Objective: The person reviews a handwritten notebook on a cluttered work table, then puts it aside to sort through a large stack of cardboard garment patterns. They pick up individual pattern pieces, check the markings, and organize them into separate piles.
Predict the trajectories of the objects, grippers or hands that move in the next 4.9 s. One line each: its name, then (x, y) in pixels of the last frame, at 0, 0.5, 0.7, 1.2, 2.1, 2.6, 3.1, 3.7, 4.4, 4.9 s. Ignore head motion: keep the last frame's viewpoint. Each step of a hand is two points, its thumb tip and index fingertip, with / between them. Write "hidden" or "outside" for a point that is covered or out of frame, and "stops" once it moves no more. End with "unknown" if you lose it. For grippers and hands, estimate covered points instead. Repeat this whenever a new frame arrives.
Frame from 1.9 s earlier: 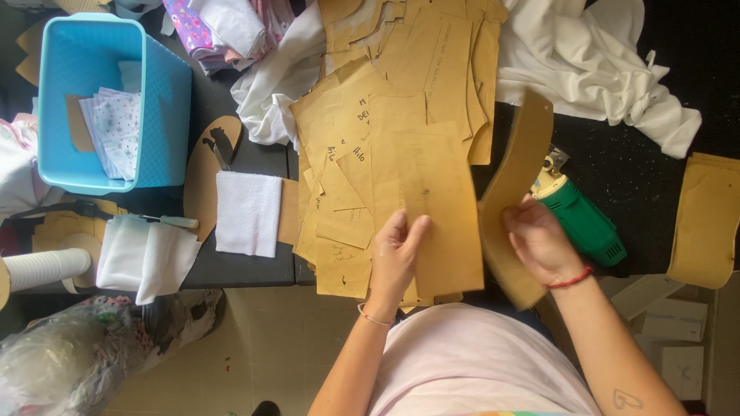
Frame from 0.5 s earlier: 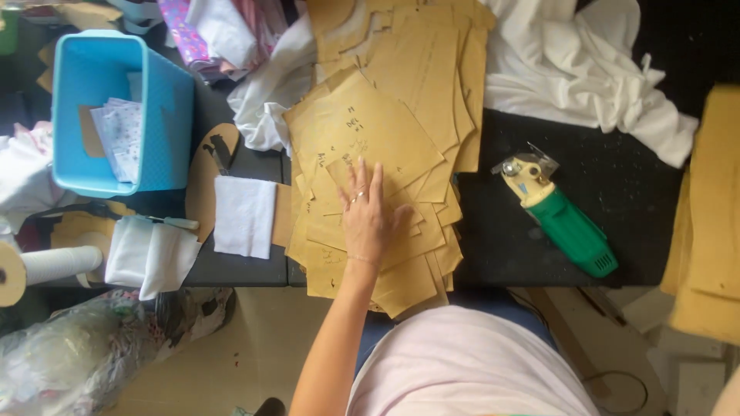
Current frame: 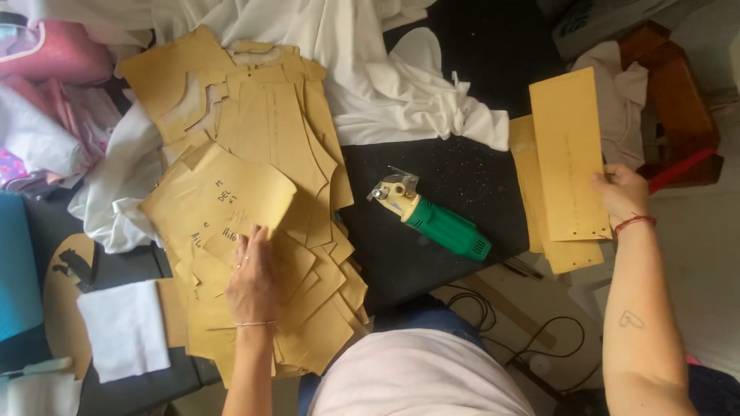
rectangular cardboard pattern with holes: (569, 156) (543, 172) (543, 172) (543, 172) (543, 172) (543, 172) (543, 172) hidden hidden hidden
cardboard bodice pattern marked M DEL: (225, 202) (281, 188) (382, 210) (395, 117) (395, 117) (395, 117) (395, 117) hidden hidden hidden
small rectangular cardboard pattern: hidden hidden (253, 258) (248, 257) (271, 264) (514, 184) (537, 195) stops
cardboard bodice pattern marked M ESP: hidden (208, 210) (208, 210) (208, 210) (208, 210) (208, 210) (270, 207) (396, 123) stops
bunch of cardboard trouser patterns: (277, 139) (277, 139) (277, 139) (277, 139) (277, 139) (277, 139) (277, 139) (277, 139) (277, 139) (265, 172)
left hand: (262, 251)/(265, 232) (281, 264)/(287, 244) (389, 273)/(391, 252) (313, 284)/(270, 254) (295, 292)/(272, 263) (303, 269)/(259, 226) (295, 264)/(305, 241) (237, 271)/(204, 249) (204, 253)/(163, 210) (249, 299)/(194, 262)
right hand: (593, 176)/(595, 172) (541, 176)/(545, 171) (408, 194)/(412, 157) (364, 175)/(360, 155) unknown

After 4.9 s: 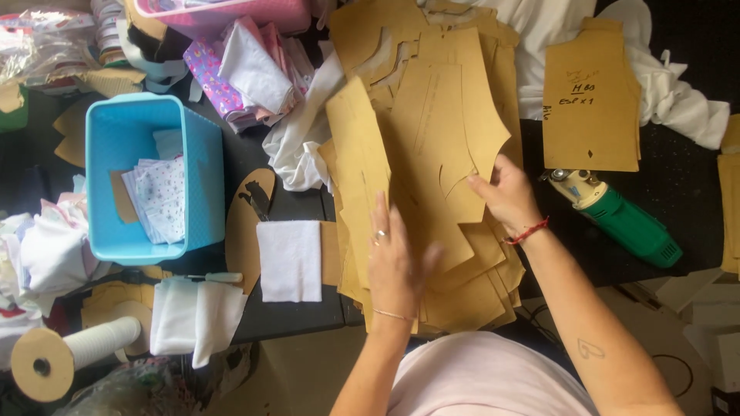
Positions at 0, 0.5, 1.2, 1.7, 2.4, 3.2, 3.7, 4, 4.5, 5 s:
bunch of cardboard trouser patterns: (445, 133) (440, 161) (454, 186) (409, 150) (423, 188) outside outside outside hidden hidden
wide cardboard trouser pattern: hidden hidden hidden hidden hidden (428, 188) (428, 188) (459, 186) outside outside
narrow rectangular cardboard pattern: hidden hidden hidden hidden hidden hidden hidden hidden (450, 195) (720, 229)
left hand: (437, 252)/(395, 206) (358, 261)/(353, 231) (368, 250)/(386, 216) (383, 254)/(408, 237) (406, 201)/(372, 178) (594, 252)/(585, 227) (497, 274)/(438, 230) (501, 281)/(512, 257) (430, 236)/(389, 214) (693, 253)/(678, 222)
right hand: (473, 178)/(485, 157) (467, 198)/(475, 184) (475, 216)/(492, 202) (436, 206)/(443, 198) (423, 214)/(445, 213) outside (646, 214)/(647, 192) (516, 207)/(522, 191) outside (730, 233)/(717, 197)

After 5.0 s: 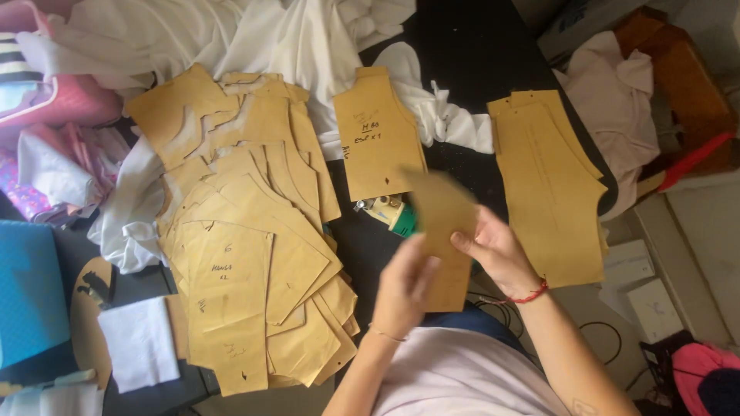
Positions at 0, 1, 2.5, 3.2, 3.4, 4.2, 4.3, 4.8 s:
narrow rectangular cardboard pattern: (442, 237) (530, 192) stops
cardboard sleeve pattern marked 6: (228, 300) (228, 248) (356, 144) hidden hidden hidden hidden hidden
cardboard bodice pattern marked L ESP: hidden hidden (251, 239) (348, 140) (348, 140) hidden hidden hidden
cardboard bodice pattern marked XL DEL: hidden hidden hidden (213, 226) (276, 217) (323, 160) (323, 160) hidden
cardboard sleeve pattern marked 4: hidden (202, 307) (192, 315) (192, 315) (192, 315) (161, 299) (168, 265) (134, 217)
cardboard sleeve pattern marked XL: hidden hidden hidden hidden (249, 273) (281, 250) (285, 248) (301, 236)
left hand: (424, 263)/(418, 237) (265, 302)/(244, 273) (309, 300)/(292, 274) (276, 271)/(273, 262) (335, 289)/(322, 269) (220, 311)/(208, 291) (246, 291)/(230, 271) (286, 268)/(277, 260)
right hand: (463, 235)/(464, 203) (298, 265)/(294, 246) (304, 225)/(307, 226) (333, 195)/(330, 190) (346, 207)/(343, 182) (269, 279)/(266, 244) (294, 243)/(293, 218) (323, 229)/(330, 193)

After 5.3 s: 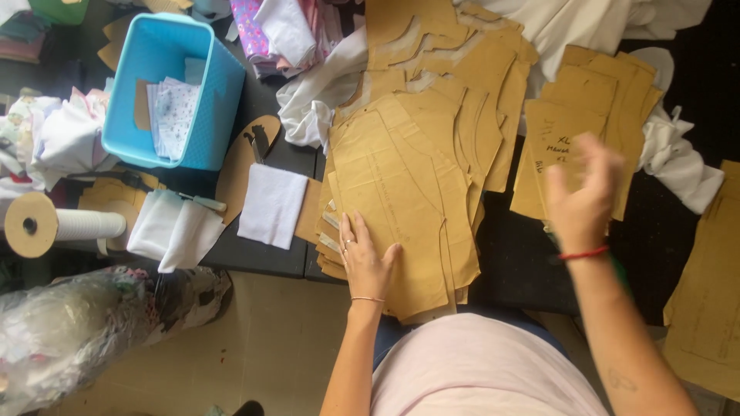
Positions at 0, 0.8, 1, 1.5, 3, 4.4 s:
bunch of long cardboard trouser patterns: (391, 208) (393, 208) (415, 198) (419, 203) outside outside
cardboard sleeve pattern marked 2XL: hidden hidden hidden hidden (409, 216) (576, 164)
cardboard sleeve pattern marked 2: hidden hidden hidden hidden (427, 143) (409, 204)
left hand: (398, 246)/(356, 211) (402, 249)/(357, 213) (399, 246)/(355, 213) (400, 256)/(365, 215) (406, 248)/(369, 214) (409, 231)/(379, 204)
right hand: (545, 169)/(570, 142) (422, 225)/(440, 196) (450, 214)/(460, 194) (455, 218)/(466, 205) outside (462, 230)/(469, 208)

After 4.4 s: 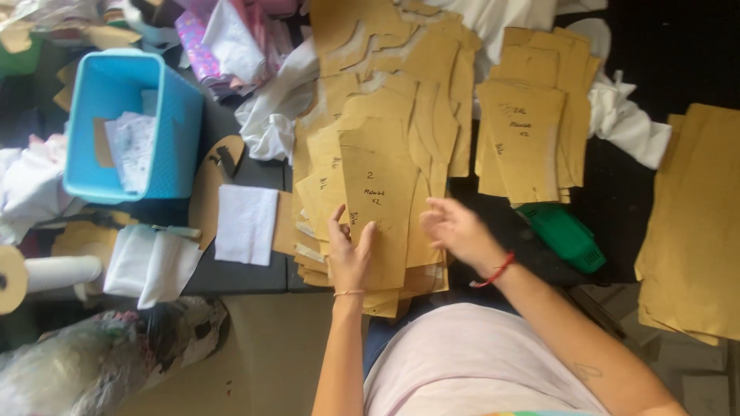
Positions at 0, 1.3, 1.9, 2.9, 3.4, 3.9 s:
cardboard bodice pattern marked XL ESP: (376, 109) (518, 122) (513, 122) hidden hidden hidden
cardboard bodice pattern marked 2XL ESP: hidden (364, 168) (383, 172) (510, 118) (518, 97) (518, 97)
plain rectangular cardboard pattern: hidden hidden (317, 205) (318, 229) (563, 144) (696, 203)
cardboard bodice pattern marked T2: hidden hidden hidden (358, 168) (354, 172) (531, 107)
left hand: (376, 227)/(344, 205) (384, 234)/(348, 203) (361, 225)/(334, 206) (341, 242)/(281, 220) (417, 246)/(399, 199) (410, 260)/(383, 207)
right hand: (425, 218)/(431, 196) (546, 145)/(579, 115) (424, 205)/(431, 189) (564, 164)/(598, 116) (559, 181)/(593, 165) (589, 207)/(589, 192)

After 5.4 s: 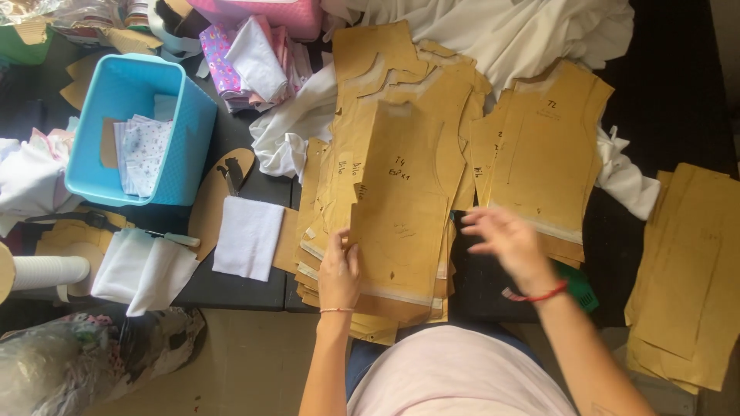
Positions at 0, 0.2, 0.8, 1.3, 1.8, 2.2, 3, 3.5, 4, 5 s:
cardboard bodice pattern marked T4 ESP: (401, 208) (400, 192) (564, 135) (532, 133) (532, 133) (532, 133) (532, 133) hidden hidden hidden
pair of small cardboard sleeve patterns: hidden hidden (395, 240) (401, 232) (449, 225) (534, 172) (530, 168) hidden hidden hidden
cardboard bodice pattern marked 4 DEL: hidden hidden (394, 154) (394, 154) (394, 154) (392, 181) (429, 182) (546, 145) (580, 142) hidden
cardboard bodice pattern marked 6 ESP: hidden hidden hidden hidden hidden hidden (355, 187) (374, 197) (504, 155) (555, 154)
left hand: (356, 247)/(349, 234) (364, 253)/(351, 239) (353, 252)/(348, 247) (375, 241)/(368, 232) (429, 223)/(414, 202) (363, 236)/(325, 205) (358, 237)/(358, 226) (352, 250)/(315, 225) (436, 199)/(428, 185) (533, 184)/(495, 145)
right hand: (485, 221)/(482, 204) (434, 236)/(453, 210) (595, 181)/(610, 173) (391, 247)/(431, 194) (453, 239)/(464, 223) (531, 189)/(573, 156) (493, 220)/(497, 201) (589, 189)/(610, 157) (601, 166)/(594, 170) (592, 161)/(606, 135)

